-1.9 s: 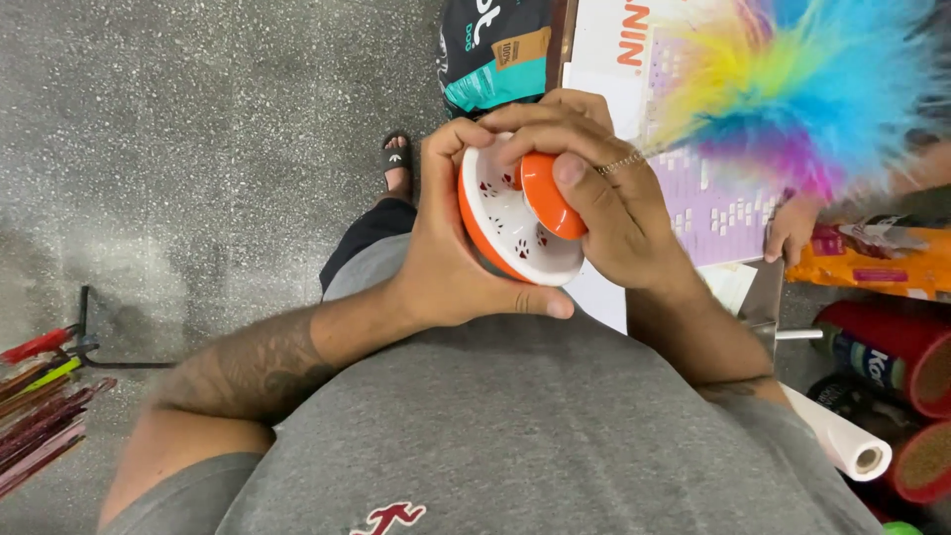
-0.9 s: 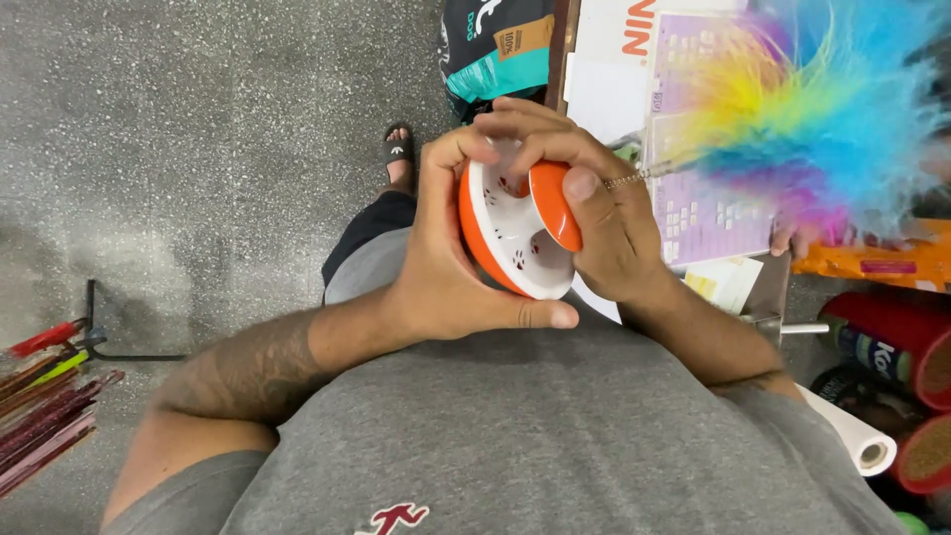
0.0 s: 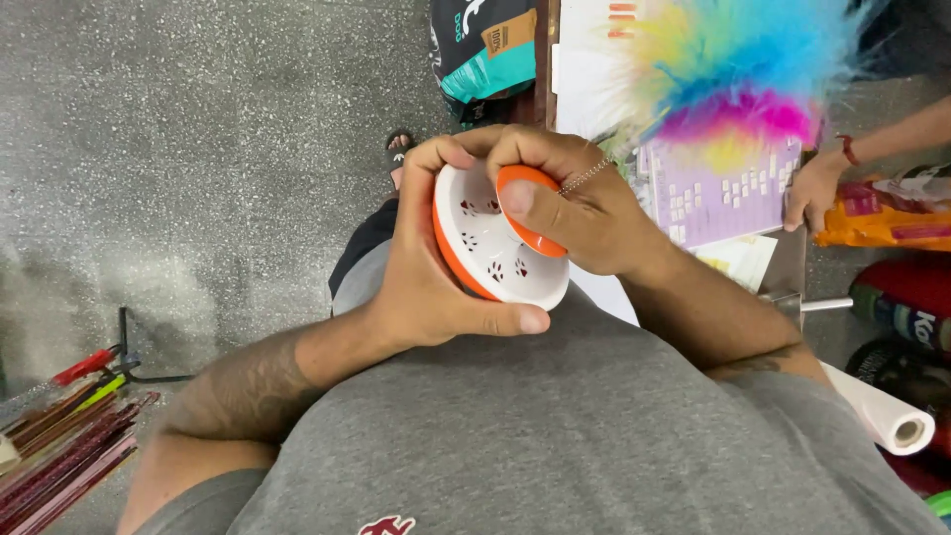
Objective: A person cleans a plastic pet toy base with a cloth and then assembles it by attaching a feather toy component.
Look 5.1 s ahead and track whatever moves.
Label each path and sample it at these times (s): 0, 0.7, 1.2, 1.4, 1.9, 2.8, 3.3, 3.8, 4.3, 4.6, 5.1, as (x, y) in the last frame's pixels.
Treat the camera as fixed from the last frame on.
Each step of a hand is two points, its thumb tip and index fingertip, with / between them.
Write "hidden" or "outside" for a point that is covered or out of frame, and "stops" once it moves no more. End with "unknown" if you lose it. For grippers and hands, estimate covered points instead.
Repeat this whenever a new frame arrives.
orange and white pet toy base: (487, 248) (489, 234) (488, 234) (486, 228) (485, 238) (486, 248) (489, 248) (491, 253) (485, 223) (496, 218) (494, 248)
feather toy top with orange cap and spring: (533, 210) (548, 202) (557, 189) (558, 210) (553, 200) (544, 226) (546, 231) (548, 225) (538, 190) (555, 183) (541, 210)
left hand: (534, 319)/(472, 165) (547, 321)/(474, 151) (556, 330)/(465, 174) (567, 316)/(460, 182) (563, 290)/(463, 199) (546, 264)/(466, 252) (523, 234)/(473, 245) (528, 216)/(475, 241) (526, 228)/(480, 200) (546, 348)/(461, 142) (569, 313)/(497, 161)
right hand: (502, 185)/(508, 204) (520, 277)/(499, 164) (611, 227)/(522, 168) (603, 177)/(528, 173) (570, 132)/(524, 182) (535, 215)/(452, 155) (534, 217)/(469, 152) (534, 204)/(468, 156) (535, 166)/(469, 130) (553, 218)/(498, 129) (529, 227)/(465, 172)

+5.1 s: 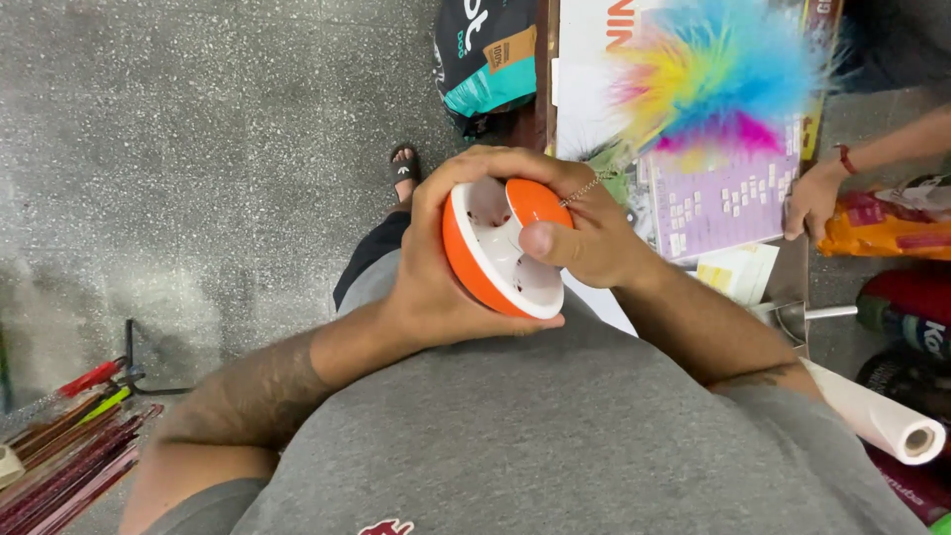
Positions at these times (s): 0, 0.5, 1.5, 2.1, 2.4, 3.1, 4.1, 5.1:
orange and white pet toy base: (493, 253) (493, 256) (506, 251) (505, 267) (502, 261) (507, 276) (512, 244) (525, 284)
feather toy top with orange cap and spring: (539, 215) (544, 218) (615, 173) (555, 232) (547, 230) (543, 240) (548, 199) (533, 229)
left hand: (568, 316)/(496, 168) (550, 324)/(488, 168) (550, 290)/(487, 192) (502, 234)/(485, 261) (510, 216)/(501, 255) (504, 285)/(508, 287) (531, 337)/(473, 168) (533, 294)/(516, 208)
right hand: (527, 231)/(466, 180) (530, 246)/(468, 179) (599, 222)/(568, 170) (573, 213)/(515, 208) (548, 240)/(463, 135) (531, 254)/(450, 210) (504, 307)/(586, 175) (529, 247)/(545, 213)

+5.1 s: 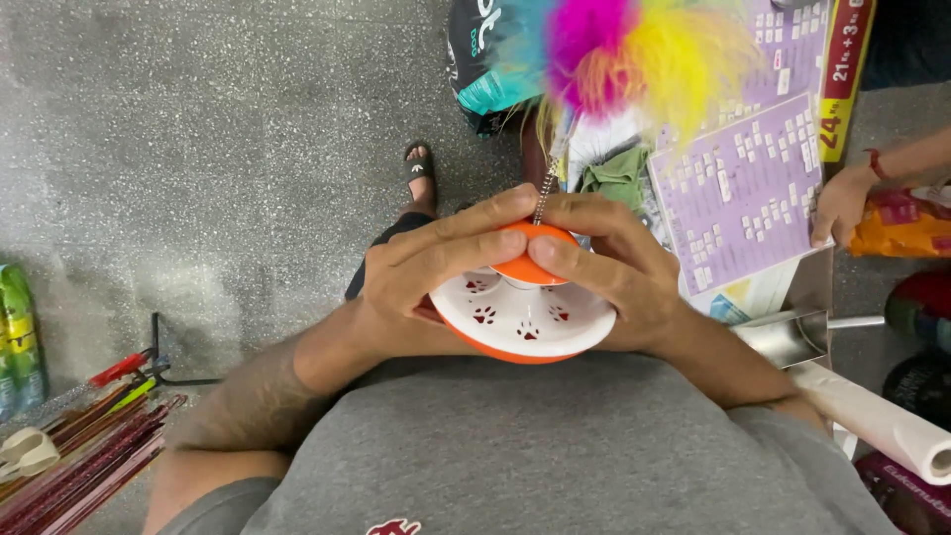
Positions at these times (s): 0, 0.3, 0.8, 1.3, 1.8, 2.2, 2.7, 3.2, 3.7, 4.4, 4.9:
orange and white pet toy base: (523, 309) (521, 312) (517, 310) (522, 268) (509, 258) (494, 228) (403, 200) (468, 193) (498, 187) (493, 194) (500, 154)
feather toy top with orange cap and spring: (532, 253) (530, 253) (526, 252) (558, 216) (555, 226) (540, 208) (381, 211) (497, 169) (517, 209) (502, 172) (526, 148)
green cloth: (615, 178) (615, 178) (615, 178) (615, 178) (615, 178) (615, 178) (615, 178) (615, 178) (615, 178) (628, 181) (536, 207)
left hand: (532, 317)/(514, 233) (529, 326)/(509, 235) (529, 333)/(509, 236) (522, 354)/(459, 116) (523, 343)/(496, 170) (493, 301)/(483, 126) (317, 144)/(431, 96) (391, 124)/(493, 145) (489, 161)/(504, 138) (447, 140)/(466, 151) (472, 131)/(484, 117)
right hand: (529, 269)/(544, 237) (523, 278)/(540, 235) (511, 285)/(540, 235) (529, 266)/(587, 220) (532, 267)/(560, 170) (532, 253)/(548, 181) (633, 173)/(641, 133) (565, 173)/(578, 126) (525, 225)/(532, 166) (593, 215)/(615, 183) (538, 197)/(567, 172)

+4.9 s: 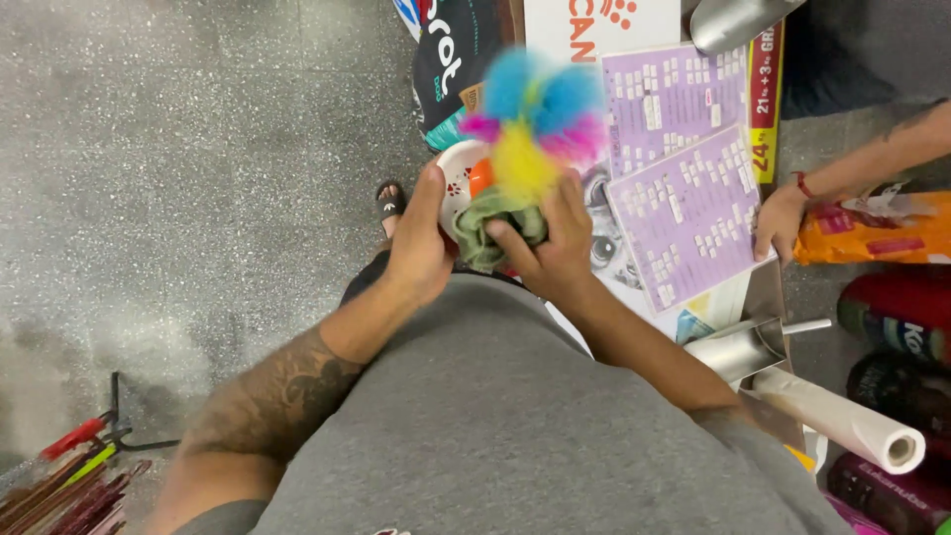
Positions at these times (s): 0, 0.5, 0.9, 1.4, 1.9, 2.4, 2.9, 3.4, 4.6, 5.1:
orange and white pet toy base: (464, 186) (438, 189) (438, 203) (377, 226) (296, 94) outside outside outside outside outside
feather toy top with orange cap and spring: (487, 178) (465, 173) (465, 186) (390, 182) (319, 89) outside outside outside outside outside
green cloth: (498, 230) (477, 202) (481, 213) (571, 243) (372, 218) (191, 18) (474, 121) (566, 80) hidden (571, 100)
left hand: (436, 166)/(447, 153) (401, 185)/(425, 148) (390, 158)/(447, 172) (306, 153)/(393, 134) (223, 59)/(306, 57) outside outside outside outside outside
right hand: (502, 224)/(527, 199) (467, 190)/(481, 144) (492, 226)/(505, 190) (617, 211)/(596, 222) (387, 149)/(401, 152) outside (492, 98)/(487, 100) (597, 87)/(605, 94) outside outside

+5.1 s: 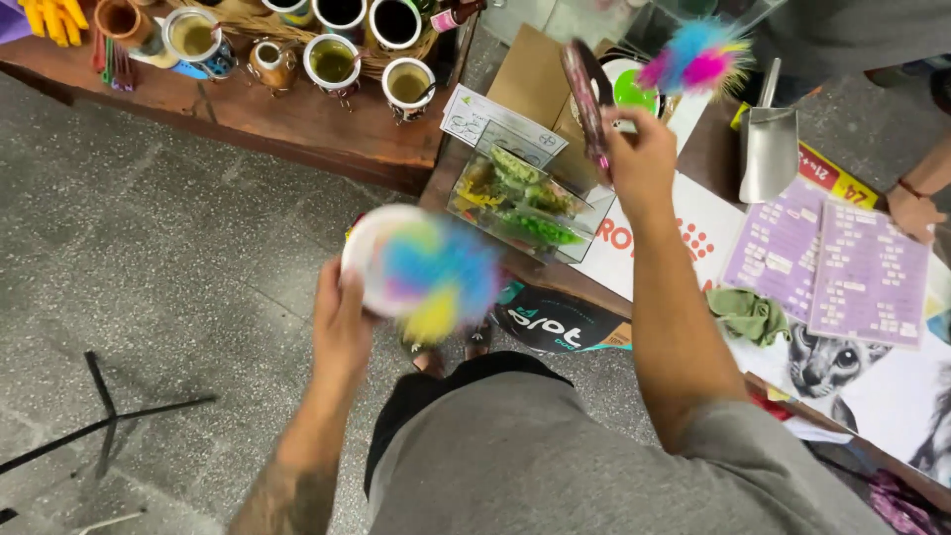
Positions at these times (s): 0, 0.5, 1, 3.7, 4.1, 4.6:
orange and white pet toy base: (383, 260) (545, 64) (542, 70) stops
feather toy top with orange cap and spring: (416, 267) (559, 52) (549, 52) stops
brown patterned pet collar: (588, 107) (659, 256) (618, 268) (533, 66) (539, 33) (539, 33)
left hand: (351, 267)/(363, 255) (518, 37)/(520, 53) (511, 47)/(506, 53) (523, 64)/(512, 22) (480, 184)/(475, 151) (505, 172)/(505, 145)
right hand: (605, 120)/(599, 115) (665, 286)/(664, 279) (630, 298)/(631, 294) (569, 198)/(572, 195) (578, 252)/(584, 250) (571, 271)/(574, 264)

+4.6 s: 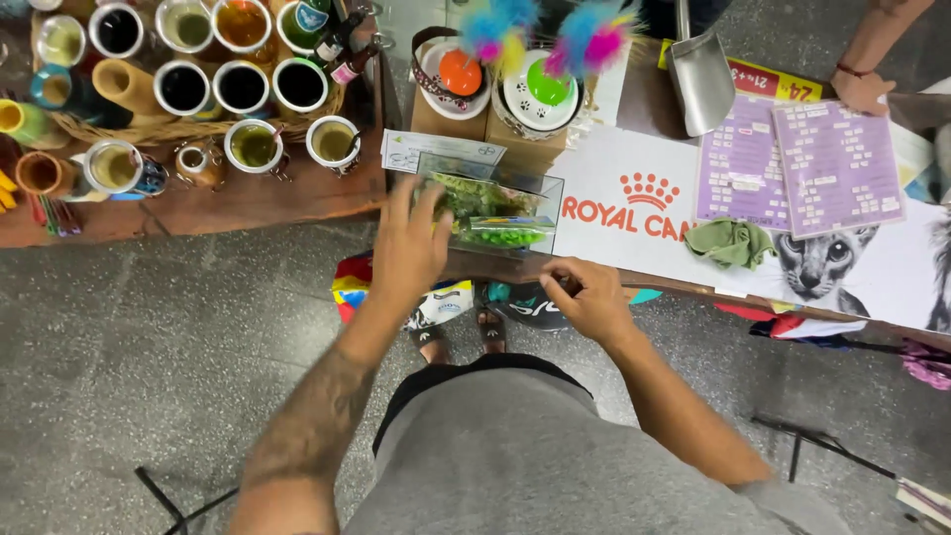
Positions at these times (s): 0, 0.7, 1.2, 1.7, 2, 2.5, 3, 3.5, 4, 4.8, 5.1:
brown patterned pet collar: (440, 71) (460, 78) (426, 83) (464, 103) (458, 102) (447, 101) (446, 103) (446, 114) (435, 109) (437, 111) (438, 95)
left hand: (449, 211)/(440, 187) (440, 90)/(442, 86) (399, 91)/(418, 71) (462, 112)/(450, 67) (464, 98)/(427, 58) (459, 108)/(440, 85) (435, 109)/(431, 113) (427, 111)/(424, 115) (424, 115)/(419, 126) (423, 109)/(417, 100) (431, 106)/(422, 77)
right hand: (542, 279)/(543, 272) (603, 321)/(604, 315) (602, 320)/(603, 319) (602, 318)/(602, 317) (606, 320)/(605, 318) (604, 318)/(603, 316) (586, 291)/(585, 291) (464, 124)/(466, 100) (445, 118)/(440, 99) (460, 108)/(464, 94) (460, 122)/(462, 83)

